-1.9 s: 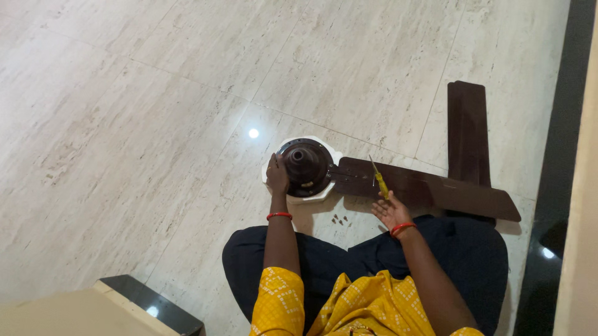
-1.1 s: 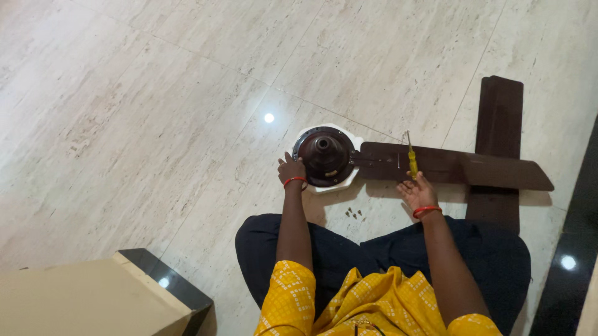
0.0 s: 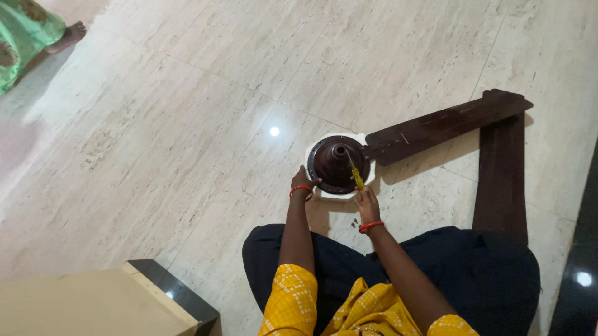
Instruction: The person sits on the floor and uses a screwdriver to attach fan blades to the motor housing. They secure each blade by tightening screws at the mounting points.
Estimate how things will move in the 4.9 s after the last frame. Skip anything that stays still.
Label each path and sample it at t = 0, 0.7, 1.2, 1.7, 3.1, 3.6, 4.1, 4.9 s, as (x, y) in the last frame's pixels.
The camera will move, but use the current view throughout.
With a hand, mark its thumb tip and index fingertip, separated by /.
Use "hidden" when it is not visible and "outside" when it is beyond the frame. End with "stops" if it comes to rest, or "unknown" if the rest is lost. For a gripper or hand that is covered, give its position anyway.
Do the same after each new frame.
brown fan motor with one attached blade and white foam base: (338, 165) (344, 161) (357, 159) (359, 164) (354, 161) (353, 157) (355, 156) (345, 158)
yellow-handled screwdriver: (355, 172) (366, 158) (386, 157) (380, 161) (372, 141) (410, 152) (406, 158) (392, 162)
left hand: (333, 175)/(305, 157) (341, 185)/(308, 174) (359, 185)/(332, 181) (336, 148)/(326, 139) (331, 177)/(320, 168) (338, 180)/(312, 167) (351, 190)/(320, 173) (341, 182)/(320, 177)
right hand: (365, 187)/(359, 184) (377, 164)/(366, 167) (397, 166)/(387, 166) (382, 175)/(387, 176) (381, 148)/(381, 142) (415, 163)/(407, 162) (403, 166)/(397, 164) (389, 173)/(381, 174)

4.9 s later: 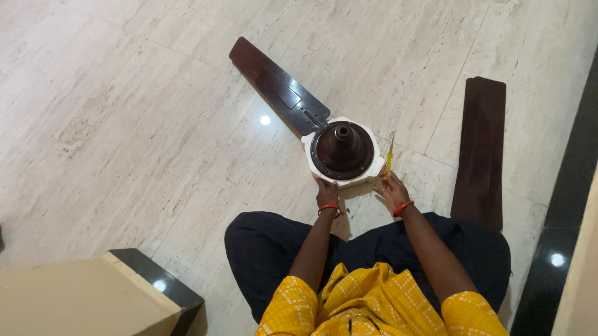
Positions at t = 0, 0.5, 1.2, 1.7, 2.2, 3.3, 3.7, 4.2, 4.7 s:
yellow-handled screwdriver: (390, 156) (400, 157) (426, 153) (493, 180) (478, 179) (499, 164) (478, 165) (442, 172) (439, 164)
brown fan blade: (480, 152) (480, 152) (480, 152) (480, 152) (490, 147) (496, 120) (460, 120) (437, 139) (471, 149)
left hand: (338, 175)/(316, 170) (342, 181)/(341, 179) (364, 196)/(363, 190) (361, 197)/(361, 194) (362, 198)/(363, 193) (366, 198)/(358, 180) (389, 201)/(385, 184) (408, 199)/(413, 184) (394, 188)/(393, 175)
right hand: (386, 168)/(378, 168) (384, 170)/(383, 168) (414, 152)/(411, 171) (470, 188)/(502, 203) (463, 194)/(487, 199) (483, 164)/(493, 170) (451, 163)/(462, 172) (422, 168)/(430, 179) (429, 160)/(426, 174)

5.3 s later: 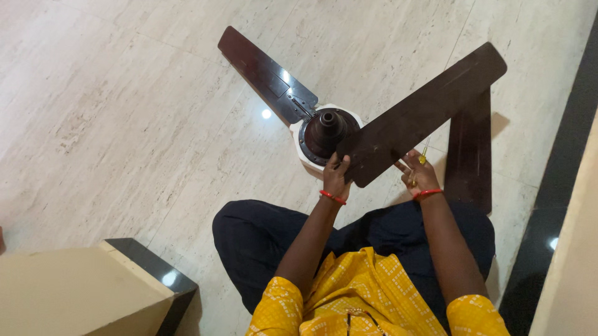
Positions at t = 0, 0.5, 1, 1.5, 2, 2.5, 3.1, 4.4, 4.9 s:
brown fan motor with one attached blade and white foam base: (329, 136) (329, 136) (328, 143) (322, 139) (310, 142) (307, 153) (306, 144) (306, 141) (307, 148)
yellow-handled screwdriver: (423, 157) (427, 161) (428, 167) (422, 170) (425, 173) (419, 176) (412, 166) stops
brown fan blade: (422, 112) (423, 140) (417, 146) (417, 150) (431, 149) (430, 150) (438, 137) (432, 149) (436, 153)
left hand: (348, 157)/(349, 147) (337, 138)/(326, 108) (315, 105)/(322, 88) (316, 98)/(320, 87) (293, 108)/(292, 92) (286, 139)/(280, 114) (314, 171)/(286, 150) (351, 147)/(353, 131) (351, 152)/(354, 139)
right hand: (409, 150)/(406, 149) (409, 156)/(408, 154) (410, 165)/(409, 160) (402, 168)/(400, 162) (405, 168)/(407, 163) (398, 174)/(402, 169) (391, 161)/(399, 158) (400, 150)/(399, 159) (396, 154)/(397, 158)

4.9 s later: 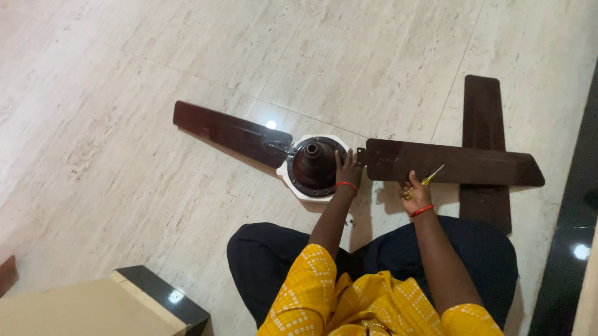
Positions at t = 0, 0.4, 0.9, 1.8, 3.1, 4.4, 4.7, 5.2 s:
brown fan motor with one attached blade and white foam base: (317, 166) (313, 190) (310, 198) (311, 204) stops
yellow-handled screwdriver: (425, 181) (425, 184) (415, 179) (409, 182) (392, 193) (369, 205) (366, 201) (363, 196)
brown fan blade: (452, 164) (458, 179) (449, 184) (448, 183) (437, 195) stops
left hand: (362, 163)/(364, 150) (350, 199)/(358, 178) (349, 196)/(349, 179) (340, 201)/(344, 179) (320, 189)/(321, 190) (341, 208)/(341, 207) (341, 206)/(340, 202) (356, 204)/(349, 203)
right hand: (409, 166)/(410, 169) (408, 168)/(407, 170) (400, 169)/(396, 168) (389, 174)/(395, 175) (383, 191)/(382, 188) (361, 205)/(365, 200) (359, 203)/(364, 199) (353, 206)/(351, 202)

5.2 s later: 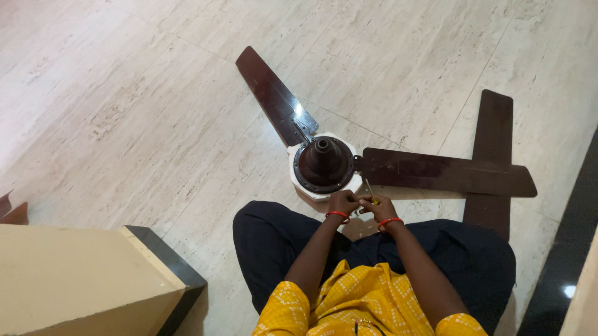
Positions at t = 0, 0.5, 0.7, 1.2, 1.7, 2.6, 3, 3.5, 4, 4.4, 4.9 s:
yellow-handled screwdriver: (372, 194) (396, 190) (394, 191) (389, 193) (393, 189) (422, 195) (423, 195) (425, 203) (427, 200) stops
brown fan blade: (447, 173) (447, 173) (447, 173) (447, 173) (447, 173) (459, 178) (459, 177) (451, 179) (453, 176) (460, 174) (456, 171)
small metal screw: hidden hidden hidden (365, 195) (370, 192) hidden hidden (365, 154) (361, 161) (358, 166) hidden
left hand: (363, 201)/(356, 199) (372, 205)/(373, 200) (372, 204)/(374, 199) (370, 201)/(372, 197) (379, 196)/(378, 191) (357, 156)/(357, 154) (356, 151)/(358, 150) (370, 138)/(372, 138) (376, 175)/(377, 156) (357, 152)/(360, 153) (335, 177)/(335, 175)
right hand: (360, 202)/(359, 199) (380, 196)/(378, 192) (381, 198)/(378, 193) (377, 201)/(378, 195) (375, 195)/(377, 191) (409, 179)/(406, 185) (409, 178)/(411, 185) (413, 184)/(413, 192) (415, 184)/(413, 194) (408, 180)/(409, 183) (411, 182)/(419, 188)

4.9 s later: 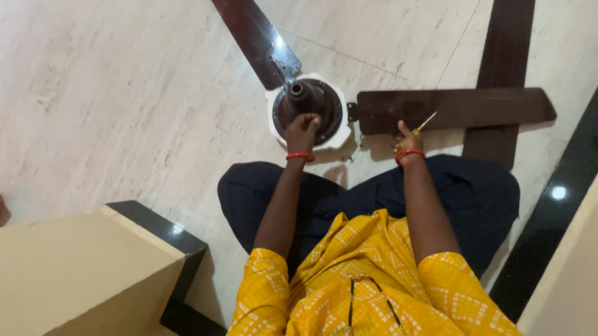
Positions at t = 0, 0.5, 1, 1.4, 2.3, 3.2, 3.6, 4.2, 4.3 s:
yellow-handled screwdriver: (418, 130) (417, 122) (418, 121) (418, 122) (409, 122) (415, 122) (414, 124) (405, 122) (404, 123)
brown fan blade: (453, 109) (466, 94) (484, 86) (488, 84) (478, 90) (469, 89) (477, 91) (466, 94) (464, 96)
left hand: (317, 120)/(316, 118) (332, 111)/(333, 105) (342, 112)/(345, 106) (341, 106)/(342, 106) (342, 110)/(341, 110) (332, 93)/(333, 95) (333, 97)/(335, 101) (336, 102)/(336, 104) (337, 102)/(336, 102)
right hand: (399, 116)/(406, 121) (396, 115)/(407, 116) (396, 116)/(407, 120) (395, 116)/(406, 117) (387, 118)/(396, 120) (392, 117)/(403, 120) (392, 119)/(402, 124) (383, 117)/(392, 128) (382, 117)/(391, 127)

